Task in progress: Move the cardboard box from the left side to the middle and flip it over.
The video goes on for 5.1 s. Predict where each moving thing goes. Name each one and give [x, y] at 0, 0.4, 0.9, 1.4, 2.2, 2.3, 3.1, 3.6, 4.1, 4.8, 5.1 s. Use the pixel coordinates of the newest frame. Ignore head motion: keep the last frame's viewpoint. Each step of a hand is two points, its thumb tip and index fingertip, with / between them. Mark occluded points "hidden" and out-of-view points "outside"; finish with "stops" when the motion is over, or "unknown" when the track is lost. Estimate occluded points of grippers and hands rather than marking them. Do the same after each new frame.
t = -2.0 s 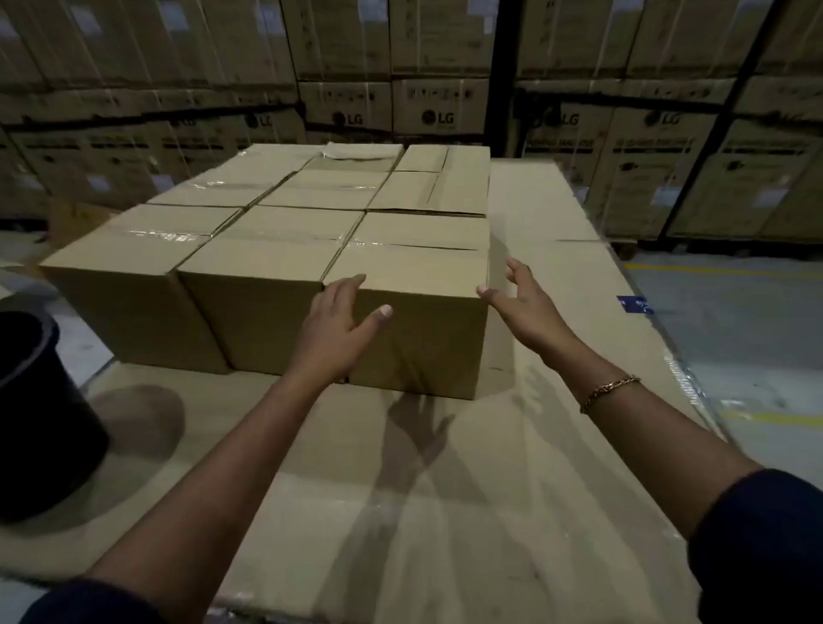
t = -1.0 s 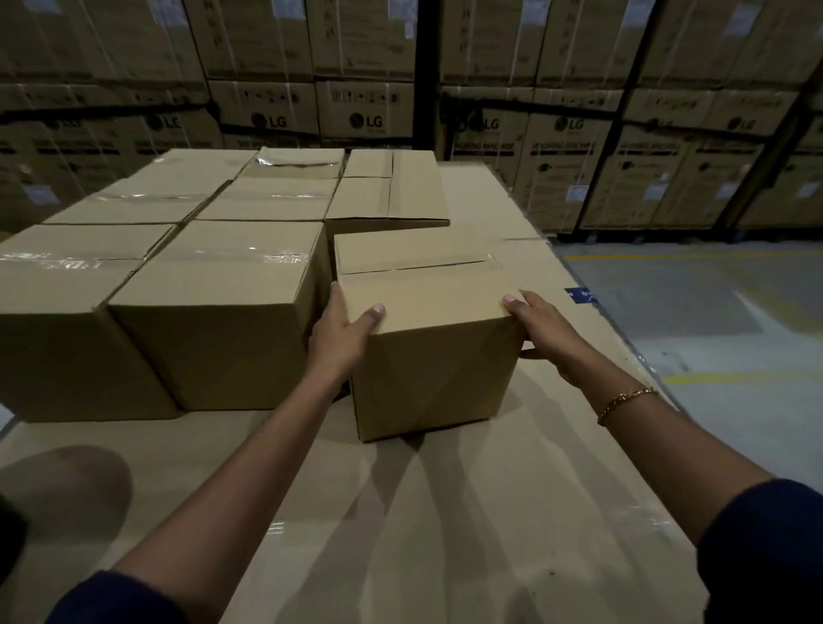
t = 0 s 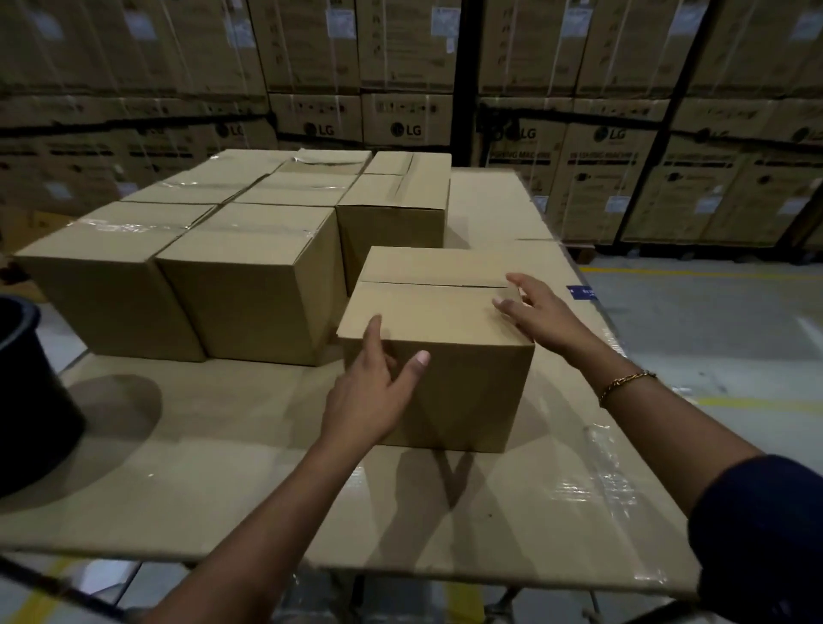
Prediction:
brown cardboard box: [437, 345] [410, 336] [407, 330] [423, 329] [423, 325] [440, 325] [451, 323] [445, 324] [432, 302] stops
blue and white barcode label: hidden hidden hidden hidden [469, 360] [469, 360] [469, 360] [469, 360] [469, 360] [413, 251] [415, 253]
left hand: [423, 351]/[380, 311] [372, 303]/[330, 288] [401, 320]/[372, 306] [353, 281]/[346, 270] [451, 334]/[422, 311] [417, 317]/[401, 299] [401, 340]/[373, 296] [372, 235]/[359, 216] [368, 228]/[355, 209] stops
right hand: [495, 296]/[506, 276] [477, 298]/[483, 287] [475, 276]/[471, 267] [480, 312]/[489, 299] [492, 266]/[498, 256] [502, 279]/[510, 267] [504, 322]/[530, 278] [495, 229]/[497, 212] [453, 264]/[466, 240] [417, 279]/[437, 283] [418, 280]/[438, 282]

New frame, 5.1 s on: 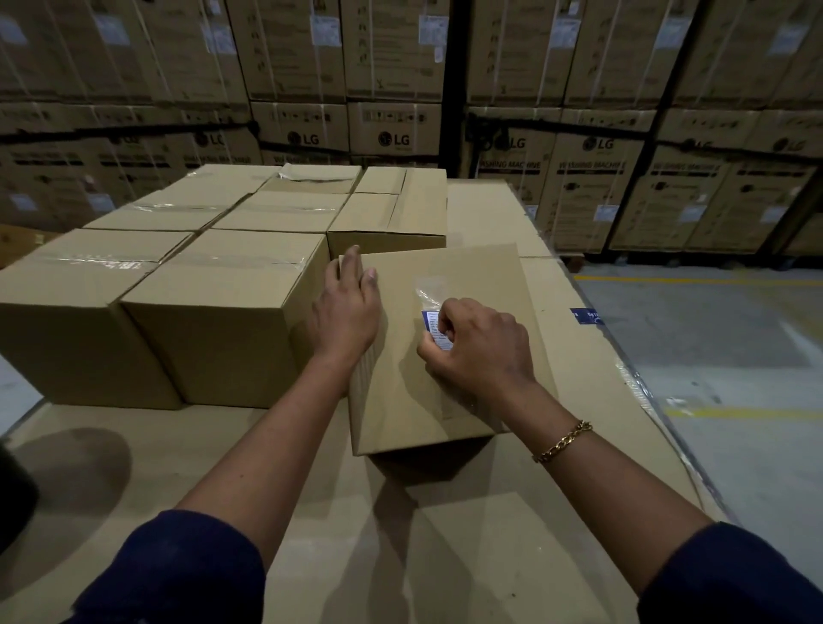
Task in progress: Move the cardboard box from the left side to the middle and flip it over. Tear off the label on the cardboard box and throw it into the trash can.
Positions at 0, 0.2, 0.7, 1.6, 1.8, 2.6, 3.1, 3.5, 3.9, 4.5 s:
brown cardboard box: [446, 355] [446, 359] [444, 361] [461, 367] [465, 374] [486, 454] [494, 536] [33, 506] stops
blue and white barcode label: [437, 329] [436, 333] [448, 325] [565, 328] [562, 346] [568, 409] [469, 457] [43, 535] outside hidden
left hand: [369, 267]/[352, 243] [373, 271]/[352, 244] [373, 272]/[351, 244] [378, 273]/[354, 246] [415, 287]/[351, 251] [410, 341]/[350, 282] [395, 454]/[340, 388] [190, 455]/[170, 429] outside [82, 373]/[95, 367]
right hand: [427, 333]/[450, 334] [424, 333]/[446, 335] [439, 324]/[453, 328] [540, 320]/[538, 326] [538, 332]/[532, 342] [531, 349]/[513, 344] [464, 382]/[470, 348] [255, 389]/[247, 387] outside [128, 368]/[119, 365]

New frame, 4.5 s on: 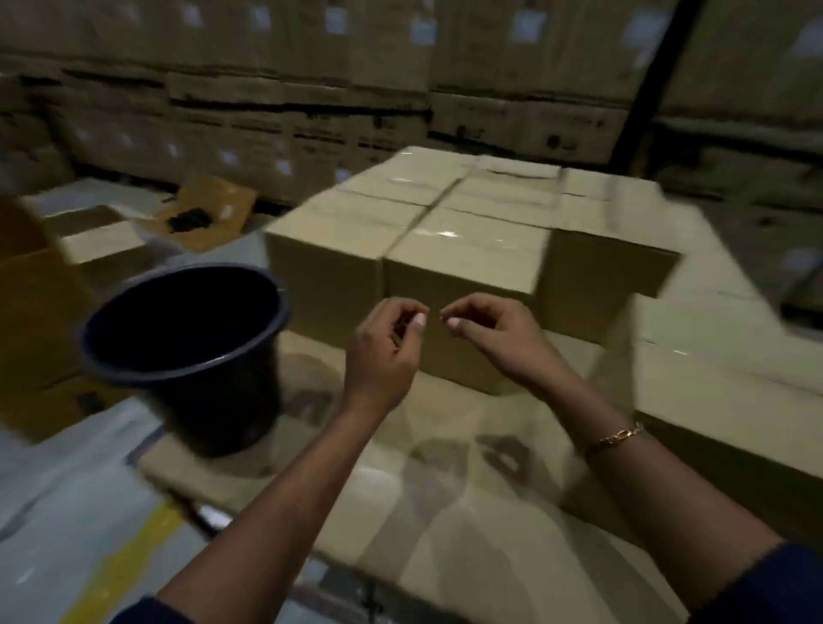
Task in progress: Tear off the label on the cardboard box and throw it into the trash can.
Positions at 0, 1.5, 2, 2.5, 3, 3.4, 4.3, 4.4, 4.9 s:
brown cardboard box: [714, 418] outside outside outside [798, 423] [784, 434] outside outside [806, 262]
left hand: [416, 315]/[422, 312] [687, 343]/[640, 335] [685, 335]/[632, 327] [637, 347]/[581, 331] [701, 412]/[635, 353] [690, 378]/[625, 371] [773, 307]/[754, 284] [775, 298]/[767, 277] [760, 267]/[740, 243]
right hand: [449, 320]/[440, 315] [733, 391]/[757, 338] outside outside outside outside outside outside outside

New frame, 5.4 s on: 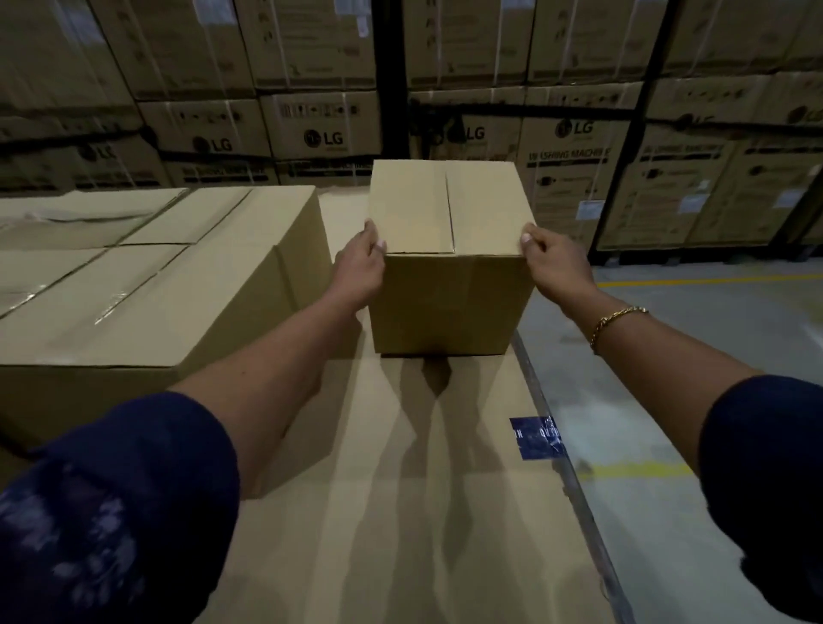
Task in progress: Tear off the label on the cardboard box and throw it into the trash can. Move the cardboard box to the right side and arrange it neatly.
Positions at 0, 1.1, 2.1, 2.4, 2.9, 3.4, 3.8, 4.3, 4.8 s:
brown cardboard box: [161, 341] [161, 341] [182, 368] [173, 395] outside outside outside outside outside
left hand: [381, 239]/[367, 218] [334, 239]/[321, 209] outside/[10, 292] outside unknown
right hand: [526, 234]/[524, 237] [409, 227]/[425, 201] [181, 332]/[221, 308] [170, 376]/[222, 341] outside unknown

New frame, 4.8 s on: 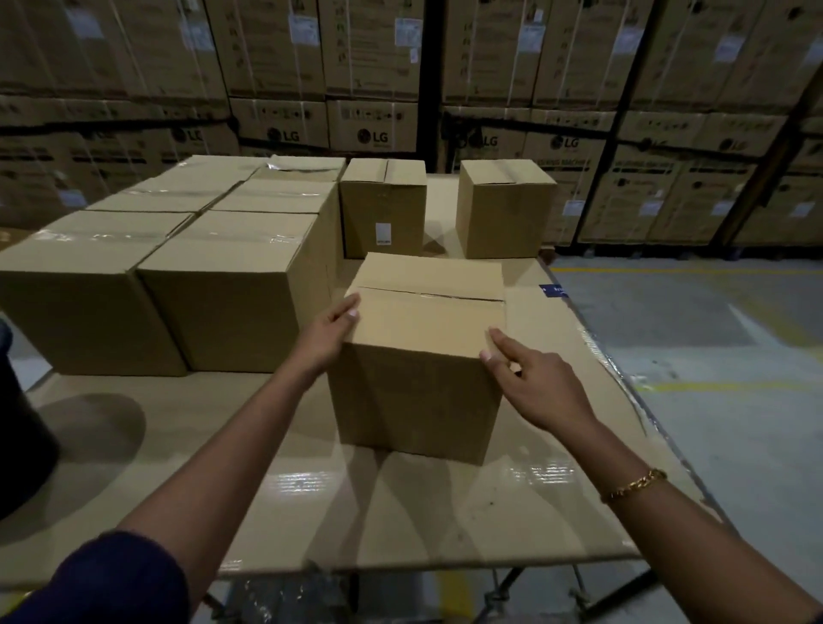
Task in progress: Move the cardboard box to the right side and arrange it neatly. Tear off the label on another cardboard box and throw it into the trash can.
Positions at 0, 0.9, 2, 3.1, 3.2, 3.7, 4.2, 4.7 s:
brown cardboard box: [419, 356] [413, 348] [418, 351] [401, 313] [399, 313] [398, 316] [398, 314] [411, 329]
blue and white barcode label with clear tape: hidden hidden [411, 329] [411, 329] [411, 329] [412, 306] [404, 294] [407, 279]
left hand: [357, 307]/[359, 292] [424, 359]/[404, 323] [341, 260]/[324, 227] [398, 278]/[353, 220] [399, 277]/[353, 221] [395, 273]/[352, 221] [381, 245]/[354, 221] [385, 256]/[371, 242]
right hand: [487, 349]/[491, 326] [487, 277]/[485, 273] [477, 286]/[499, 240] [408, 260]/[414, 256] [408, 258]/[414, 257] [406, 250]/[407, 255] [407, 242]/[411, 248] [404, 276]/[421, 239]

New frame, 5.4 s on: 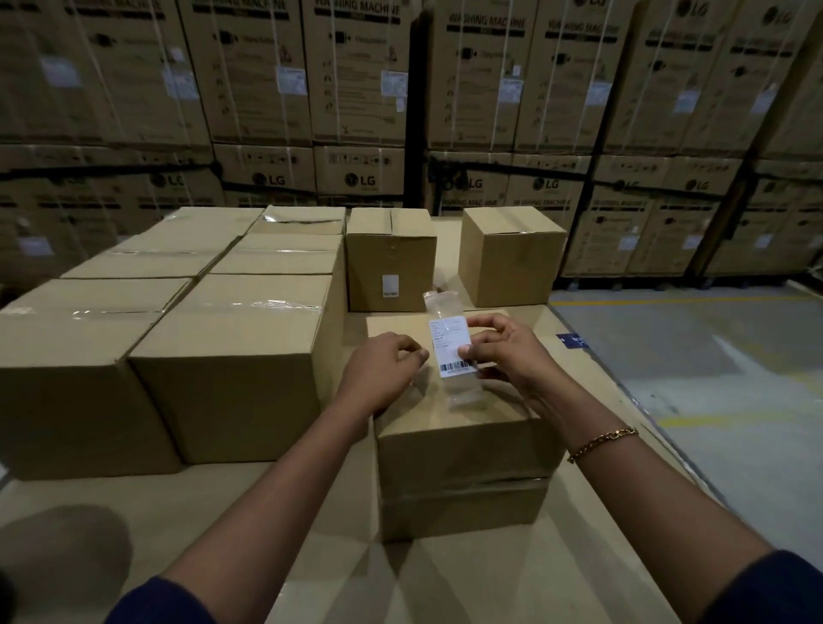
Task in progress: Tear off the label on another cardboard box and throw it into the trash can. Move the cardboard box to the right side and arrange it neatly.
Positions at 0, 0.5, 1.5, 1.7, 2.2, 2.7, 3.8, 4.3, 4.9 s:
brown cardboard box: [465, 431] [465, 431] [465, 431] [465, 431] [454, 423] [473, 420] [494, 426] [466, 410] [488, 382]
blue and white barcode label with clear tape: [453, 346] [415, 359] outside hidden hidden hidden hidden hidden hidden
left hand: [424, 347]/[421, 347] [406, 355]/[408, 369] outside outside [400, 376]/[382, 353] [416, 391]/[372, 366] [470, 368]/[443, 334] [555, 426]/[516, 385] [445, 346]/[429, 325]
right hand: [459, 351]/[461, 325] [438, 353]/[428, 337] outside outside [419, 381]/[426, 350] [527, 372]/[540, 352] [555, 354]/[561, 317] [532, 325]/[530, 327] [563, 354]/[560, 337]

